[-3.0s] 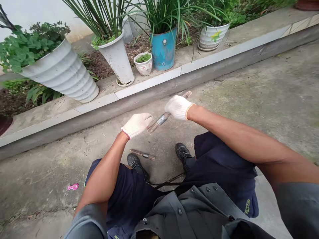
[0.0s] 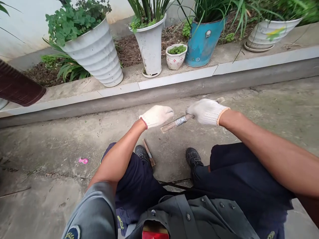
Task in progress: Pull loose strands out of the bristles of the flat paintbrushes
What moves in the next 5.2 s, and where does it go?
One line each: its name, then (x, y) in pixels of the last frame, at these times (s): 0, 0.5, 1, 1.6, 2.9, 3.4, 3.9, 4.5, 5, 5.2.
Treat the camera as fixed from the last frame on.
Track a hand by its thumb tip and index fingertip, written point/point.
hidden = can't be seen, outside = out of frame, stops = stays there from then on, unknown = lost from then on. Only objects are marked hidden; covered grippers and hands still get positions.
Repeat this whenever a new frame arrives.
long wooden stick wound with wire: (192, 106) (192, 102) (198, 125) (203, 107) (197, 104) (197, 103) (195, 103) (191, 94) (191, 116) (194, 87)
left hand: (173, 115)/(169, 121) (178, 119)/(174, 126) (183, 122)/(177, 127) (179, 116)/(177, 122) unknown

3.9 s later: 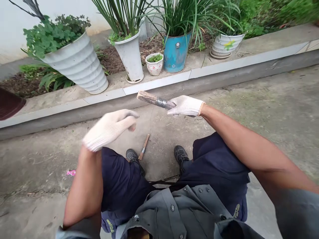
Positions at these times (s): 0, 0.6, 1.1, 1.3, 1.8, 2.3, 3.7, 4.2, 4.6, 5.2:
long wooden stick wound with wire: (169, 105) (167, 97) (169, 117) (167, 92) (174, 119) (174, 102) hidden (176, 113) (165, 101) (173, 119)
left hand: (135, 120)/(136, 119) (155, 119)/(156, 122) (153, 116)/(152, 120) (156, 114)/(158, 119) (153, 113)/(152, 118) (157, 115)/(156, 121) unknown
right hand: (169, 115)/(172, 112) (165, 101)/(167, 98) (172, 120)/(171, 118) (164, 103)/(168, 103) (180, 122)/(181, 121) (174, 107)/(175, 105) unknown

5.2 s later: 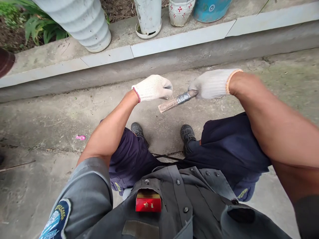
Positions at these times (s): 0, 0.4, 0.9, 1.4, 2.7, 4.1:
long wooden stick wound with wire: (194, 93) (198, 54) (199, 87) (198, 50) (203, 89) (199, 51)
left hand: (168, 93)/(167, 97) (173, 80)/(177, 83) (170, 89)/(167, 93) (172, 81)/(175, 85) (173, 94)/(171, 99) (180, 80)/(179, 90)
right hand: (197, 100)/(200, 98) (191, 73)/(198, 75) (198, 94)/(200, 93) (191, 68)/(197, 69) (201, 97)/(202, 95) (190, 72)/(193, 73)

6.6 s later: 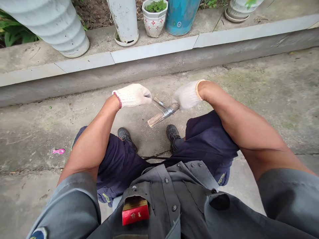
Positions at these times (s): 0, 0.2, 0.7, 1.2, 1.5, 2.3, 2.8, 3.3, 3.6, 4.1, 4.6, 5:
long wooden stick wound with wire: hidden hidden (176, 84) (166, 91) (167, 66) (161, 82) (169, 65) (171, 115) (160, 82) (171, 72) (167, 106) (172, 69)

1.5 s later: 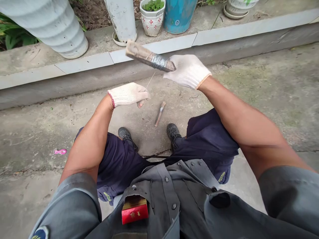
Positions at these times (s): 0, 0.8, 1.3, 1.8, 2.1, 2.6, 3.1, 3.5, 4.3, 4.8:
long wooden stick wound with wire: (164, 65) (159, 81) (166, 64) (169, 114) (158, 81) (169, 71) (165, 105) (170, 68) (159, 75) (160, 79)
left hand: (149, 96)/(145, 105) (153, 92)/(153, 99) (150, 100)/(147, 106) (144, 105)/(138, 109) unknown
right hand: (165, 76)/(172, 75) (162, 94)/(167, 90) (168, 74)/(170, 71) (175, 109)/(175, 106) (162, 95)/(166, 91) (168, 76)/(171, 74) (171, 107)/(172, 104) (171, 77)/(172, 74) (162, 90)/(168, 85) unknown

